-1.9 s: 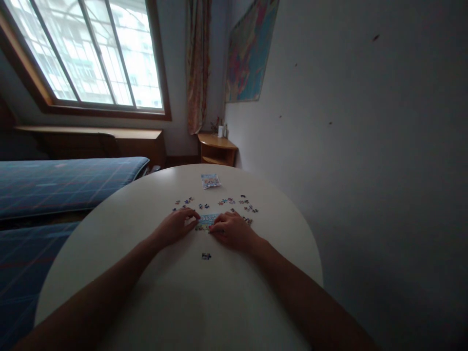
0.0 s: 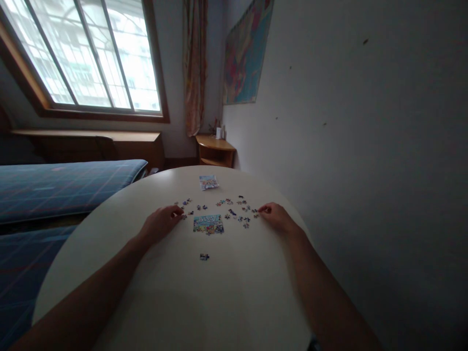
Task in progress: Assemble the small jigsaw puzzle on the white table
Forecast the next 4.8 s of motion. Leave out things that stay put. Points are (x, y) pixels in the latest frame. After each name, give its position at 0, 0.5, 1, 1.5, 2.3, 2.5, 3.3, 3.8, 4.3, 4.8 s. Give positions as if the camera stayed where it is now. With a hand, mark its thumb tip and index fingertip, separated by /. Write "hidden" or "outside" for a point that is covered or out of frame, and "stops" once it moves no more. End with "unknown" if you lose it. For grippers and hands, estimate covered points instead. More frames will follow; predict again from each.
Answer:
small multicolored puzzle piece: (256, 215) (256, 215) (256, 214) (251, 213) (248, 214) (233, 213) (206, 231) (206, 231) (205, 230) hidden
left hand: (182, 215)/(182, 215) (183, 215)/(183, 215) (183, 215)/(183, 215) (183, 215)/(183, 215) (183, 215)/(183, 214) (188, 214)/(189, 214) (201, 228)/(202, 231) (201, 229)/(203, 231) (199, 225)/(198, 224) (200, 230)/(202, 217)
right hand: (261, 213)/(258, 212) (258, 215)/(257, 216) (256, 213)/(256, 216) (252, 214)/(252, 213) (250, 219)/(248, 217) (235, 216)/(232, 216) (213, 231)/(208, 232) (212, 233)/(206, 233) (212, 234)/(206, 233) (218, 230)/(215, 220)

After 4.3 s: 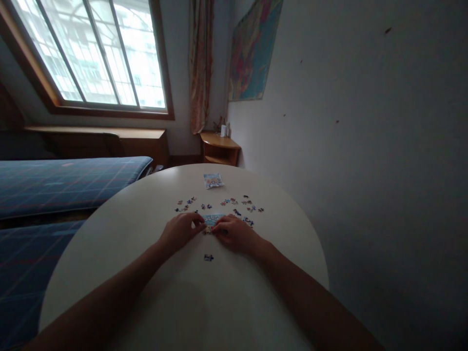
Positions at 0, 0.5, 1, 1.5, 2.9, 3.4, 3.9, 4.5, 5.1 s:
reddish puzzle piece: hidden hidden hidden hidden (244, 215) (244, 215) (246, 215) (215, 217) (211, 226)
left hand: (204, 224)/(203, 223) (204, 230)/(206, 216) (189, 215)/(194, 212) (187, 214)/(189, 211) (176, 211)/(178, 212) (193, 219)/(196, 218) (196, 220)/(198, 219) (214, 222)/(213, 222) (197, 228)/(196, 231)
right hand: (217, 235)/(211, 233) (222, 230)/(220, 219) (242, 218)/(243, 205) (245, 216)/(247, 206) (260, 209)/(257, 207) (251, 212)/(249, 212) (249, 216)/(248, 213) (214, 215)/(215, 216) (215, 229)/(210, 225)

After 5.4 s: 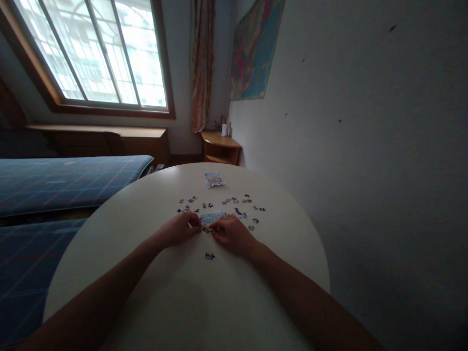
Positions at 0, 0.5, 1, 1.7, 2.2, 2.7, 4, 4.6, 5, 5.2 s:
reddish puzzle piece: (208, 230) (208, 229) (206, 235) (215, 243) stops
left hand: (198, 228)/(199, 230) (197, 229)/(199, 232) (202, 234)/(202, 237) (207, 229)/(208, 229) (186, 212)/(188, 210) (186, 210)/(186, 208) (171, 203)/(174, 201) (176, 209)/(179, 205) (175, 208)/(180, 197) (177, 207)/(180, 197)
right hand: (214, 234)/(208, 230) (214, 234)/(208, 230) (244, 210)/(239, 206) (259, 208)/(254, 206) (263, 210)/(257, 203) (254, 207)/(249, 198) (267, 204)/(263, 199) stops

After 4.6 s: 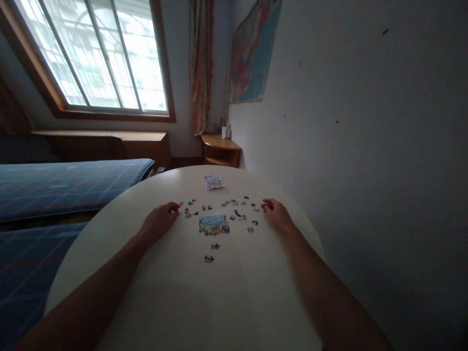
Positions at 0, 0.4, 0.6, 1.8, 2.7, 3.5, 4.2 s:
small pale puzzle piece: (181, 204) (180, 204) (179, 205) (177, 209) (181, 218) (198, 232) (194, 237)
left hand: (175, 212)/(179, 208) (175, 211)/(180, 200) (177, 210)/(180, 199) (174, 209)/(173, 209) (181, 216)/(180, 217) (195, 239)/(197, 237) (192, 239)/(190, 239)
right hand: (266, 206)/(262, 201) (265, 206)/(261, 201) (264, 207)/(261, 201) (263, 208)/(260, 203) (262, 209)/(260, 204) (262, 209)/(259, 204) (243, 213)/(238, 209)

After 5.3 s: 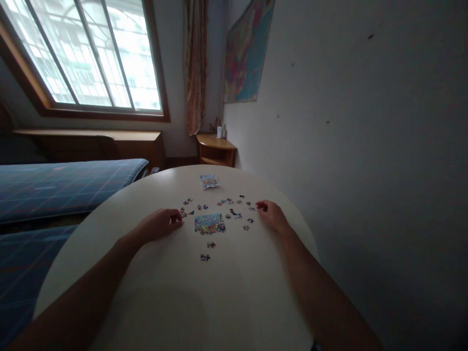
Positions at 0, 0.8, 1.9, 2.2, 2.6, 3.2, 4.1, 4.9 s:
left hand: (180, 222)/(180, 223) (181, 217)/(181, 218) (181, 217)/(181, 218) (181, 217)/(181, 218) (183, 216)/(182, 217) (192, 215)/(194, 207) (192, 216)/(194, 210) (195, 221)/(198, 211)
right hand: (260, 210)/(256, 205) (264, 210)/(256, 203) (258, 212)/(259, 211) (257, 212)/(257, 211) (260, 210)/(257, 207) (252, 203)/(250, 202) (253, 200)/(251, 200) (244, 200)/(243, 200)

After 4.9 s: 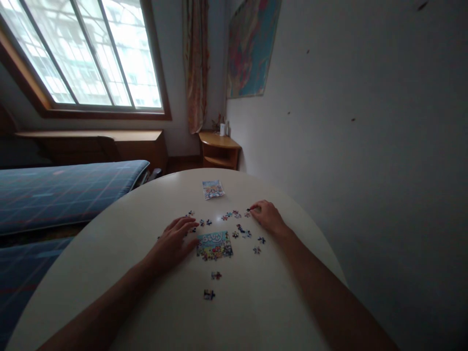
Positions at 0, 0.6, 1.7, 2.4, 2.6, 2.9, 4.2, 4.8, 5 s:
partly assembled jigsaw puzzle: (214, 245) (212, 238) (213, 222) stops
left hand: (197, 240)/(200, 226) (199, 241)/(201, 230) (182, 223)/(185, 213) (182, 238)/(179, 210) (184, 240)/(182, 208) (175, 229)/(173, 207) (189, 233)/(188, 213) (190, 236)/(190, 213) (196, 241)/(198, 217)
right hand: (252, 211)/(251, 210) (241, 218)/(239, 210) (232, 218)/(229, 211) (239, 218)/(239, 207) (238, 217)/(237, 208) (239, 216)/(237, 208) (250, 225)/(245, 212) (240, 232)/(239, 221) (238, 229)/(239, 227)

